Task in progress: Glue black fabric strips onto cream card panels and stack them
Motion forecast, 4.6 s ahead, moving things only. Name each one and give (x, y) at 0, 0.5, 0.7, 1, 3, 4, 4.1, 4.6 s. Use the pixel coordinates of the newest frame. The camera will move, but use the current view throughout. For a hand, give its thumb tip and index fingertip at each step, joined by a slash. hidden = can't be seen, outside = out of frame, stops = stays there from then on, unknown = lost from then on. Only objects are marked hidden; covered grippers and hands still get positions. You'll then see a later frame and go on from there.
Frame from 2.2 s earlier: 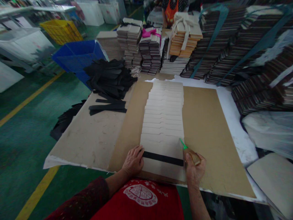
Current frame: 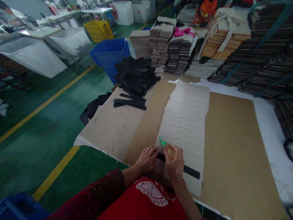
amber glue bottle with green nozzle: (169, 150) (182, 158) (186, 161) (190, 164) (216, 163) (202, 157) (197, 155) (188, 149)
left hand: (155, 160)/(160, 152) (155, 160)/(160, 152) (155, 160)/(161, 152) (155, 159)/(161, 152) (154, 141)/(160, 135) (155, 142)/(161, 136) stops
right hand: (166, 150)/(171, 146) (180, 158)/(186, 155) (183, 161)/(189, 158) (187, 164)/(195, 162) (214, 162)/(222, 164) (198, 154)/(206, 156) (196, 153)/(204, 155) (185, 147)/(192, 149)

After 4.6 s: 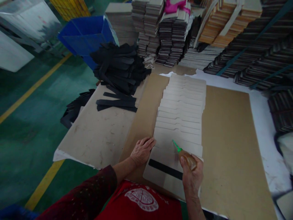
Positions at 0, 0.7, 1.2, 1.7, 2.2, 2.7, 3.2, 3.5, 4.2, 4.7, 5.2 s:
amber glue bottle with green nozzle: (186, 157) (168, 151) (171, 152) (181, 155) (194, 161) (192, 159) (181, 156) (203, 165) (212, 161) (211, 156) (205, 153)
left hand: (150, 150)/(156, 142) (151, 150)/(156, 142) (151, 150)/(156, 142) (150, 150)/(156, 142) (149, 149)/(156, 142) (149, 149)/(156, 142) (149, 149)/(156, 141) (148, 149)/(156, 142) (149, 138)/(156, 132) stops
right hand: (182, 157)/(190, 155) (165, 151)/(172, 147) (170, 152)/(176, 149) (177, 155)/(184, 152) (190, 160)/(198, 158) (189, 159)/(196, 157) (179, 156)/(185, 153) (199, 164)/(207, 163) (213, 160)/(218, 163) (211, 154)/(218, 156) (203, 151)/(211, 153)

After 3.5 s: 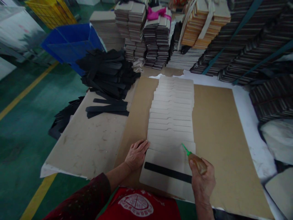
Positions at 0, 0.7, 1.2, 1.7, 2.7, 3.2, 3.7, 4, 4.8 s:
amber glue bottle with green nozzle: (195, 161) (204, 156) (203, 151) (197, 149) (186, 145) (178, 144) (166, 142) (161, 141) (174, 144)
left hand: (143, 152)/(150, 144) (143, 141)/(150, 133) stops
right hand: (192, 160)/(200, 159) (204, 155)/(211, 158) (202, 149)/(210, 151) (195, 147)/(202, 148) (183, 144)/(191, 142) (174, 144)/(181, 141) (163, 142)/(169, 138) (158, 142)/(163, 137) (171, 143)/(177, 140)

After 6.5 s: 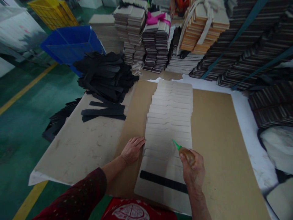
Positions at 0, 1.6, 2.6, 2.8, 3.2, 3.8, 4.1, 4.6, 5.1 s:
amber glue bottle with green nozzle: (186, 154) (200, 150) (188, 147) (184, 145) (180, 142) (169, 142) (163, 141) (162, 141) (169, 143)
left hand: (139, 147)/(146, 141) (142, 137)/(148, 133) stops
right hand: (183, 154)/(191, 151) (198, 149)/(205, 149) (184, 146)/(192, 144) (182, 145)/(189, 143) (177, 142)/(185, 139) (165, 142)/(173, 138) (158, 141)/(165, 136) (157, 141)/(164, 137) (164, 143)/(171, 140)

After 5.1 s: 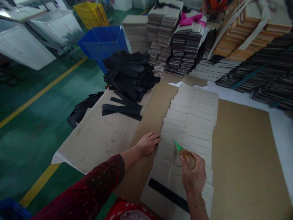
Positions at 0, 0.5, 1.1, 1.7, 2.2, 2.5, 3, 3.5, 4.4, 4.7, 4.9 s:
amber glue bottle with green nozzle: (186, 156) (179, 153) (189, 157) (209, 166) (226, 163) (219, 160) (216, 159) (205, 154) (192, 147) (185, 145) (184, 145)
left hand: (156, 143)/(161, 140) (156, 143)/(161, 140) (156, 142)/(161, 140) (157, 137)/(163, 134) (158, 136)/(163, 133) (158, 136)/(163, 133) (159, 136)/(163, 132) stops
right hand: (182, 156)/(189, 153) (177, 154)/(183, 150) (187, 157)/(194, 154) (206, 164)/(215, 164) (223, 161)/(234, 164) (218, 158)/(227, 160) (211, 156)/(220, 156) (203, 153)/(211, 152) (188, 147)/(196, 144) (182, 145)/(189, 142) (179, 144)/(187, 141)

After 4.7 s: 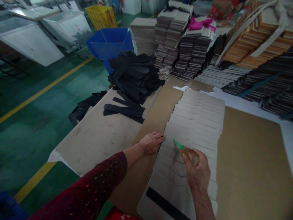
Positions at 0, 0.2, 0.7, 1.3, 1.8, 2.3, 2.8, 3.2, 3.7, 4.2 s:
amber glue bottle with green nozzle: (188, 154) (187, 154) (178, 150) (184, 154) (188, 155) (183, 145) (183, 145) (189, 149) (203, 151) (219, 156)
left hand: (161, 143)/(165, 140) (161, 144)/(165, 140) (161, 144)/(165, 140) (161, 143)/(164, 140) (160, 140)/(166, 135) stops
right hand: (185, 154)/(193, 151) (183, 152)/(191, 149) (176, 150)/(182, 146) (182, 154)/(189, 151) (185, 153)/(193, 152) (179, 144)/(187, 141) (180, 145)/(187, 141) (188, 147)/(194, 144) (200, 149)/(206, 147) (215, 154)/(222, 153)

